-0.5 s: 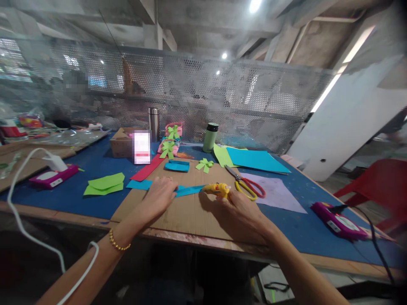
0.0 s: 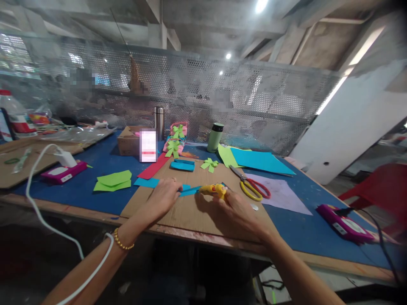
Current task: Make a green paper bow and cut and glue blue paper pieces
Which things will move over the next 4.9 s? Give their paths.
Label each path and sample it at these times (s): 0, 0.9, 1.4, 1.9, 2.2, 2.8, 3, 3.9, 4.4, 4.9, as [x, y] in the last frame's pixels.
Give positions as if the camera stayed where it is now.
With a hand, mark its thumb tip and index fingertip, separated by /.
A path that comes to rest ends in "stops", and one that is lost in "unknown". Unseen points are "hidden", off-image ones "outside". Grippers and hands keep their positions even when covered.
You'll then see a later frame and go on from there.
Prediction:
yellow hot glue gun: [216, 191] [198, 194] [207, 193] [230, 188] [222, 179] [218, 200] [215, 201] [210, 202] [211, 204] [216, 203]
narrow folded blue paper strip: [196, 190] [202, 188] [198, 188] [198, 193] [197, 194] [201, 190] [203, 192] stops
left hand: [178, 192]/[181, 193] [171, 190]/[179, 193] [171, 192]/[181, 192] [176, 194]/[184, 197] [176, 194]/[185, 195] [182, 193]/[184, 195] [183, 194]/[186, 196] [178, 198]/[189, 200] [180, 199]/[188, 201] [179, 199]/[188, 204]
right hand: [217, 198]/[219, 206] [196, 200]/[198, 206] [207, 199]/[207, 203] [226, 192]/[226, 201] [218, 187]/[215, 190] [216, 207]/[214, 210] [214, 206]/[212, 207] [209, 210]/[208, 212] [210, 210]/[214, 215] [215, 209]/[219, 217]

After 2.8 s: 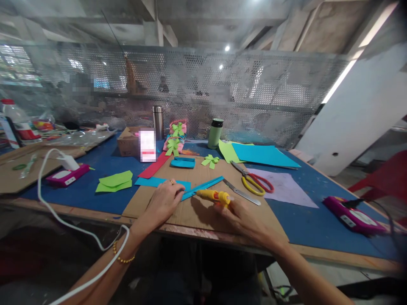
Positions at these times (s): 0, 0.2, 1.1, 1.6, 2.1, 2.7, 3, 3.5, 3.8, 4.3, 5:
yellow hot glue gun: [218, 197] [216, 197] [210, 199] [212, 201] [216, 199] [235, 186] [250, 187] [296, 193] [288, 196] [299, 195] [299, 195]
narrow folded blue paper strip: [202, 187] [204, 189] [203, 188] [203, 189] [206, 188] [207, 188] [209, 187] [211, 188] [212, 187] [206, 191] [211, 188]
left hand: [182, 191]/[185, 192] [184, 192]/[187, 194] [179, 196]/[190, 197] [181, 197]/[189, 199] [180, 197]/[189, 201] [183, 196]/[196, 196] [187, 194]/[201, 192] [198, 194]/[202, 194] [198, 194]/[203, 193] [188, 193]/[203, 194] [192, 190]/[201, 196]
right hand: [216, 204]/[215, 206] [215, 203]/[213, 203] [210, 206]/[209, 208] [211, 207]/[216, 212] [216, 206]/[221, 214] [233, 192]/[236, 200] [247, 193]/[252, 204] [294, 198]/[299, 199] [299, 204]/[295, 197] [221, 187]/[215, 189] [225, 184]/[224, 185]

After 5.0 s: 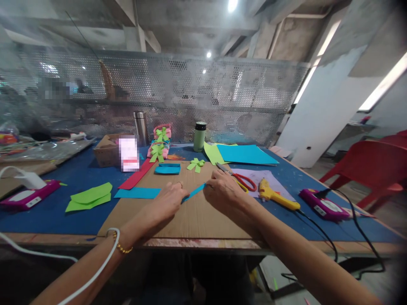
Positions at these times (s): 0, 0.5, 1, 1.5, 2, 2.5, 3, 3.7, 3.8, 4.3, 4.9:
narrow folded blue paper strip: [196, 191] [198, 190] [187, 197] [200, 192] [190, 195] [200, 197] [201, 197] [210, 170] [212, 165] [202, 170] [190, 182]
left hand: [176, 196]/[186, 201] [178, 199]/[187, 201] [186, 189]/[191, 197] [198, 190]/[199, 192] [196, 189]/[195, 188] [212, 182]/[206, 185] [213, 173]/[203, 181] [210, 177]/[204, 182] [207, 172]/[202, 177] [193, 157]/[190, 160] [200, 167]/[198, 170]
right hand: [210, 186]/[208, 187] [213, 181]/[211, 184] [204, 182]/[206, 187] [211, 172]/[212, 180] [215, 166]/[210, 169] [209, 167]/[215, 175] [205, 167]/[210, 177] [227, 151]/[231, 158] [234, 146]/[238, 155] [215, 186]/[219, 195] [273, 198]/[272, 194]

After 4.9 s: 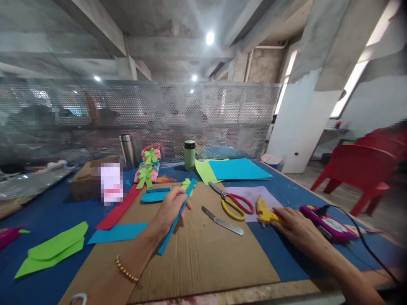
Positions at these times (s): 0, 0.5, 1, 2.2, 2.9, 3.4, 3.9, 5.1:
yellow hot glue gun: [267, 214] [258, 185] [225, 181] [229, 181] [225, 184] [226, 183] [240, 173] [227, 181]
narrow folded blue paper strip: [179, 214] [182, 189] hidden [191, 190] [192, 190] [192, 190] [194, 194] [208, 211]
left hand: [189, 194]/[187, 197] [183, 185]/[186, 197] unknown
right hand: [272, 220]/[270, 214] [261, 196]/[262, 209] [230, 191]/[223, 199] [234, 190]/[230, 199] [230, 193]/[230, 203] [229, 192]/[232, 203] [232, 187]/[229, 186] [217, 202]/[214, 191]

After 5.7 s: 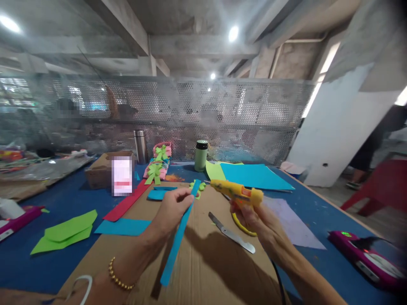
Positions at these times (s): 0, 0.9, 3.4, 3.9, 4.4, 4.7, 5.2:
yellow hot glue gun: [242, 194] [236, 198] [277, 212] [282, 215] stops
narrow folded blue paper strip: [182, 227] [183, 231] [197, 221] [211, 212] [211, 193] [204, 201] [206, 199]
left hand: [197, 196]/[201, 195] [200, 201]/[205, 199] [195, 193]/[192, 197] [199, 188]/[197, 194] [169, 205]/[177, 187] [170, 205]/[173, 193] [169, 209]/[171, 196]
right hand: [243, 202]/[233, 210] [234, 210]/[228, 210] [282, 216]/[286, 217] [196, 195]/[199, 201] [211, 193]/[215, 202] [206, 200]/[207, 207] [207, 199]/[208, 207]

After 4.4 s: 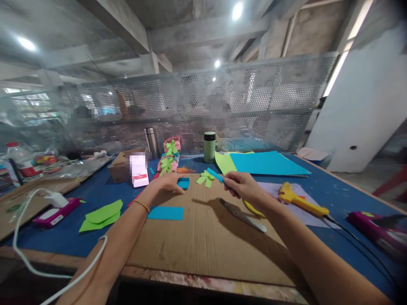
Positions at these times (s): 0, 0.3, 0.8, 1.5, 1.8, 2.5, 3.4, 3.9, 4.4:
narrow folded blue paper strip: [221, 180] [215, 187] [216, 186] [216, 186] [216, 186] [228, 200] [218, 182] [217, 191] [213, 197]
small blue paper box: [179, 183] [180, 186] [179, 191] [177, 194] [187, 191] [202, 198] [198, 193] [196, 194] [197, 198]
left hand: [183, 194]/[188, 178] [183, 194]/[186, 184] [183, 198]/[184, 187] [183, 203]/[178, 187] [191, 203]/[194, 187] [210, 211]/[213, 189] [203, 204]/[208, 181] [197, 203]/[202, 189] [199, 206]/[205, 193]
right hand: [221, 180]/[225, 188] [217, 186]/[218, 193] [218, 186]/[219, 193] [217, 187]/[218, 193] [215, 188]/[217, 192] [212, 197]/[213, 200] [218, 182]/[222, 192] [220, 191]/[221, 196] [218, 197]/[220, 202]

